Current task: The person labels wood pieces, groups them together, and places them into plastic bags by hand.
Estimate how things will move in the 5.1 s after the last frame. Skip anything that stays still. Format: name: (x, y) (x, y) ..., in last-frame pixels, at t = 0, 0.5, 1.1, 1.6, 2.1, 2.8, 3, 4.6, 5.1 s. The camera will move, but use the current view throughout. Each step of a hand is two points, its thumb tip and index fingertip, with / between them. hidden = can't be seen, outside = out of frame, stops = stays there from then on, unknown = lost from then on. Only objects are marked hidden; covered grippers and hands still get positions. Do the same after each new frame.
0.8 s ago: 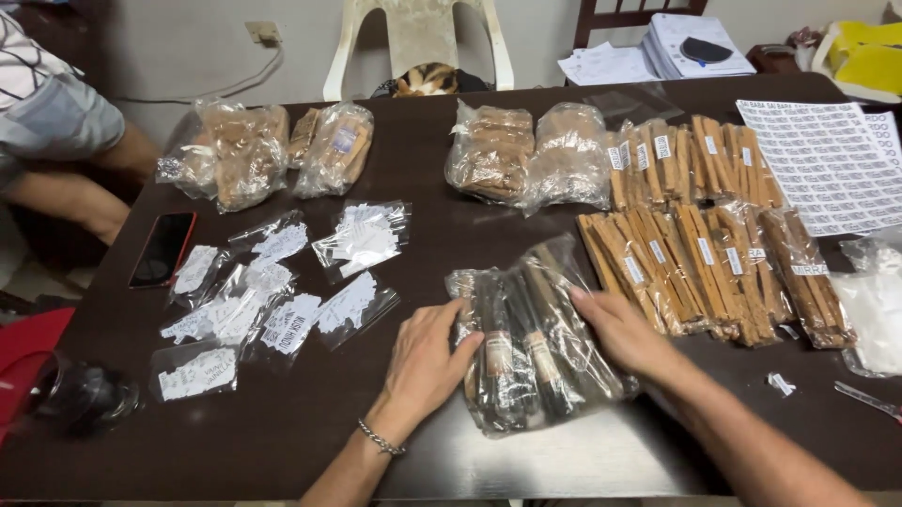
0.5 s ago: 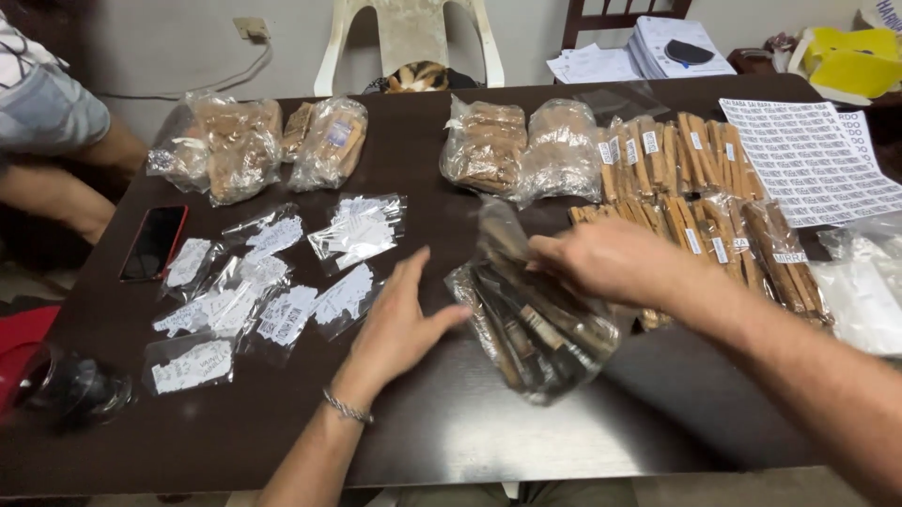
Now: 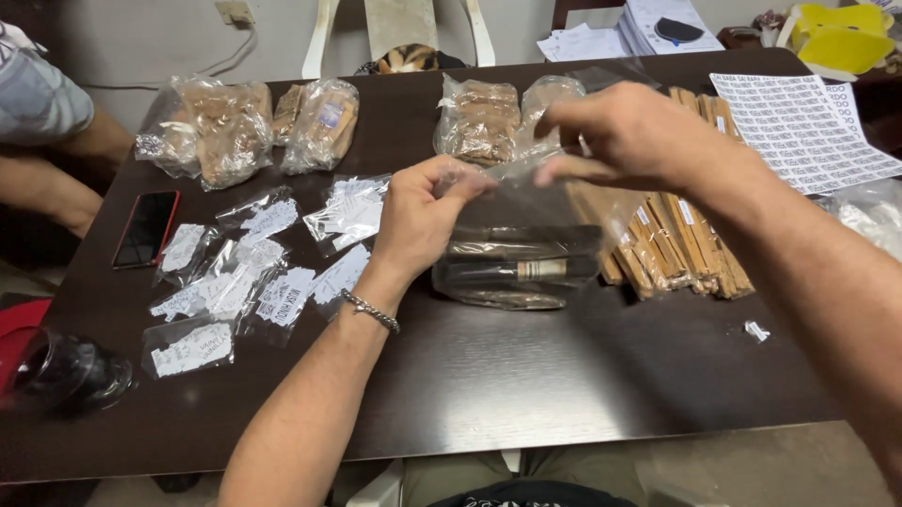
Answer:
large clear plastic bag: (521, 232) (520, 183) (516, 166) (538, 119) (606, 189) (813, 145) outside outside outside
bunch of dark and brown incense packets: (514, 275) (497, 252) (499, 250) (503, 274) stops
left hand: (496, 177)/(497, 177) (473, 132)/(476, 147) (473, 31)/(471, 41) outside (476, 133)/(499, 145) (561, 185)/(567, 98) (552, 258)/(540, 184) (610, 414)/(610, 379) (612, 414)/(608, 372)
right hand: (546, 186)/(538, 141) (585, 153)/(580, 162) (591, 122)/(596, 98) (632, 44)/(630, 45) (703, 128)/(693, 133) (814, 187)/(812, 176) outside unknown

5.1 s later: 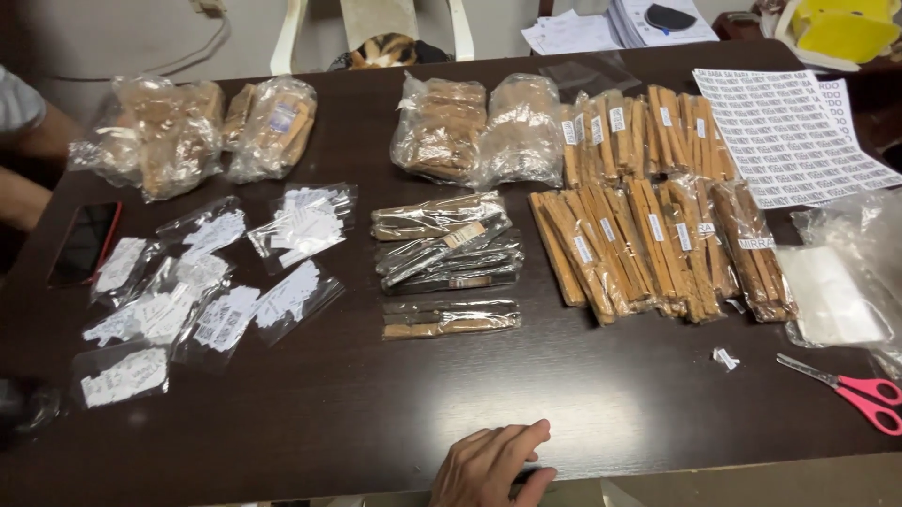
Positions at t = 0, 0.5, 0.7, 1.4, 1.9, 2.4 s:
black incense packet with pale label: (445, 246) (445, 246) (445, 246) (452, 302) (422, 320) (422, 320)
bunch of dark and brown incense packets: (451, 301) (451, 301) (451, 301) (460, 364) (472, 390) (477, 388)
left hand: (552, 469)/(548, 424) (548, 485)/(540, 455) (530, 475)/(526, 446) (423, 325)/(435, 303) (389, 281)/(400, 251) (387, 216)/(407, 204)

